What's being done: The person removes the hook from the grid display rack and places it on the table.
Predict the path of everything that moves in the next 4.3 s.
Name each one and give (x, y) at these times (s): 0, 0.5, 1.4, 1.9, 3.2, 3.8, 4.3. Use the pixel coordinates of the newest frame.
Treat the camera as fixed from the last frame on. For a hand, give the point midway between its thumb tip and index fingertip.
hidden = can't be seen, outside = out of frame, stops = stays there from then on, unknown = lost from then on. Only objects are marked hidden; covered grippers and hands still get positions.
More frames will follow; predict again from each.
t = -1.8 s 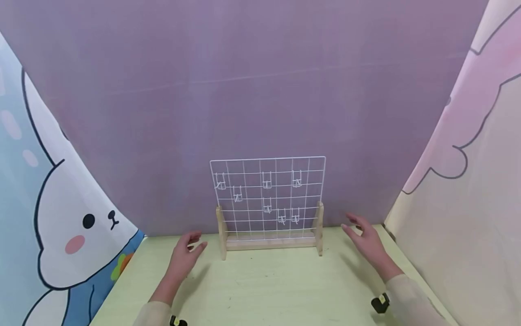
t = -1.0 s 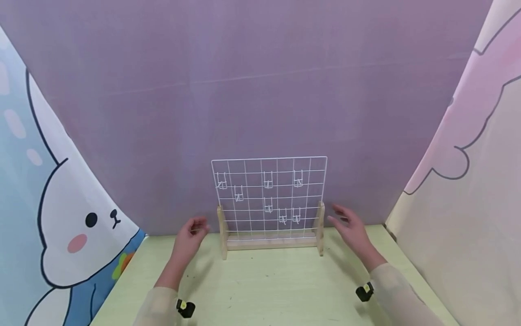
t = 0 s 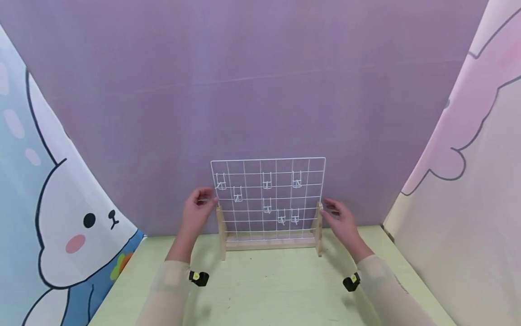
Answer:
white wire hook: (221, 183) (221, 183) (221, 183) (222, 182) (218, 177) (214, 188) (213, 204)
left hand: (213, 194) (216, 189) (218, 187) (217, 187) (211, 181) (207, 191) (206, 206)

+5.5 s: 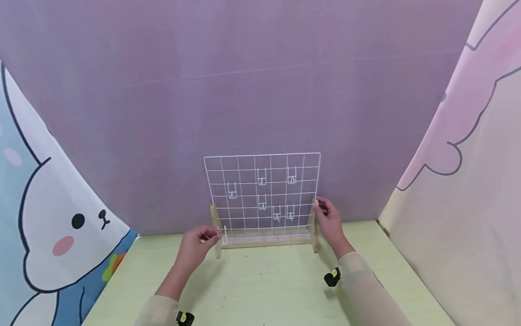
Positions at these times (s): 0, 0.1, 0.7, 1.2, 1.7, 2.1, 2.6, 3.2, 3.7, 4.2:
white wire hook: (224, 236) (225, 238) (229, 251) (229, 256) stops
left hand: (218, 237) (219, 238) (223, 248) (224, 252) (224, 253) (224, 253) (225, 253) (226, 251) stops

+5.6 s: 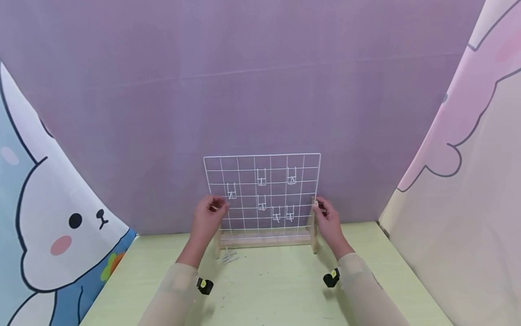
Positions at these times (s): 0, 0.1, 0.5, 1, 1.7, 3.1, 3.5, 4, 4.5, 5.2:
white wire hook: (232, 193) (232, 193) (232, 193) (231, 192) (231, 191) (234, 199) (236, 202) (240, 210) (243, 216) (247, 224)
left hand: (226, 204) (227, 202) (230, 199) (230, 198) (227, 194) (228, 199) (230, 203) (234, 210) (237, 216) (240, 225)

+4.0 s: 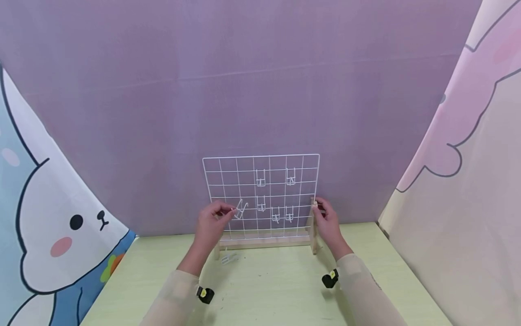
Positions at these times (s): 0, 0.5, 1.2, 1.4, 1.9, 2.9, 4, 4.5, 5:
white wire hook: (240, 211) (242, 216) (247, 224) (248, 227) (250, 231) (249, 239) (249, 247) (248, 251) (248, 252)
left hand: (234, 211) (236, 216) (240, 225) (240, 227) (242, 231) (242, 237) (245, 245) stops

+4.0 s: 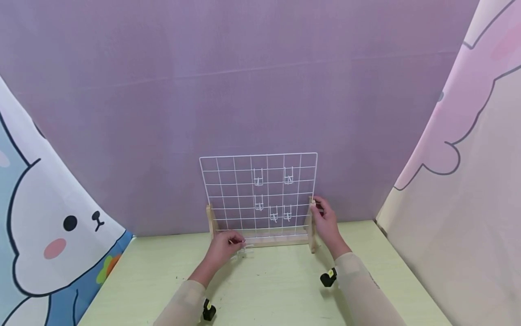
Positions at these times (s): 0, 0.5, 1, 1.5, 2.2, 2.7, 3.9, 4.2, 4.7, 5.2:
left hand: (243, 244) (243, 246) (242, 247) (243, 247) (243, 239) (245, 232) (260, 213) stops

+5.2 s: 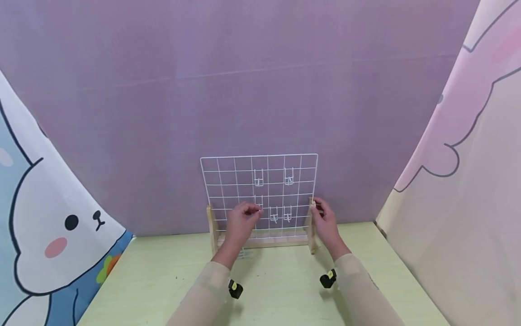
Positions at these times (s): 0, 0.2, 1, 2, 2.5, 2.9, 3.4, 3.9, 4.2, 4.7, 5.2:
white wire hook: (259, 205) (259, 203) (260, 201) (256, 211) (256, 216) (256, 219) (256, 223) (258, 227) (259, 230) (261, 233) (262, 237)
left hand: (260, 212) (259, 210) (257, 206) (253, 214) (252, 219) (252, 223) (251, 226) (252, 229) (253, 231) (255, 233) (255, 237)

